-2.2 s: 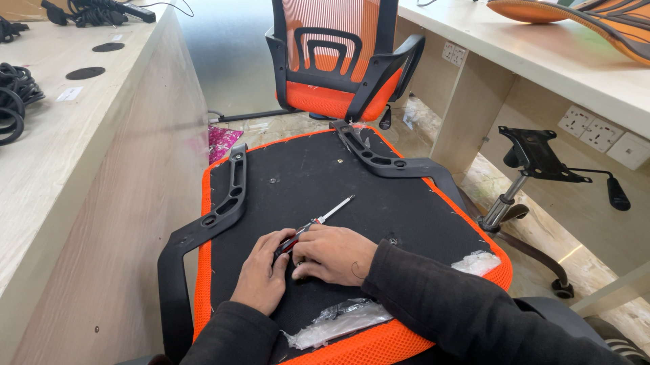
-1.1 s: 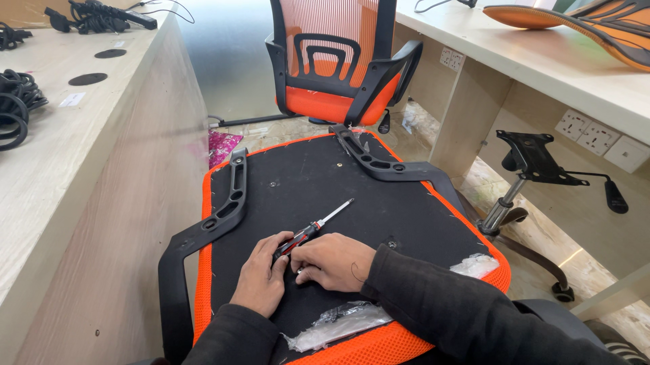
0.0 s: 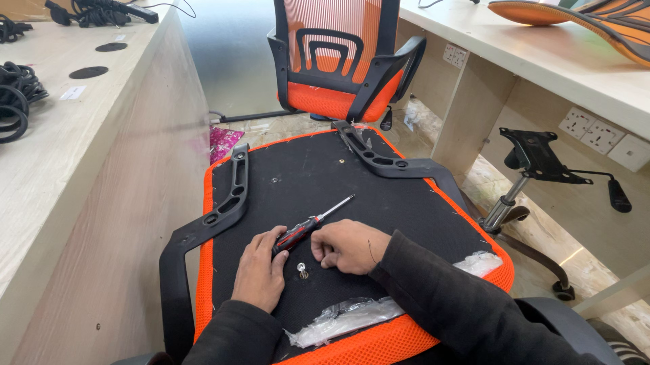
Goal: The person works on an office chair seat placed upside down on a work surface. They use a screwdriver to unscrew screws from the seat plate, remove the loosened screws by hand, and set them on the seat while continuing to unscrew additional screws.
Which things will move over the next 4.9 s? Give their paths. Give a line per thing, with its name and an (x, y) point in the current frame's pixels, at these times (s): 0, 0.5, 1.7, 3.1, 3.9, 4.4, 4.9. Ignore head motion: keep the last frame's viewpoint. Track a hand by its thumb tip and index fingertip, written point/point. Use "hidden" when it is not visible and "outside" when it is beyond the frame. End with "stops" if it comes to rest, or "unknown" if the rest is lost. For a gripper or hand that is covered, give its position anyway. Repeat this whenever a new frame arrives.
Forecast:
red and black screwdriver: (309, 225) (309, 225) (295, 209) (289, 207) (280, 213) (276, 217) (283, 212)
left hand: (284, 253)/(282, 228) (278, 254)/(277, 226) (275, 236)/(248, 211) (300, 264)/(302, 257) (301, 265)/(307, 262) (304, 265)/(308, 262) (300, 264)/(306, 257)
right hand: (323, 267)/(322, 261) (297, 274)/(294, 268) (319, 218)/(310, 213) (298, 234)/(287, 236) (287, 247)/(284, 247) stops

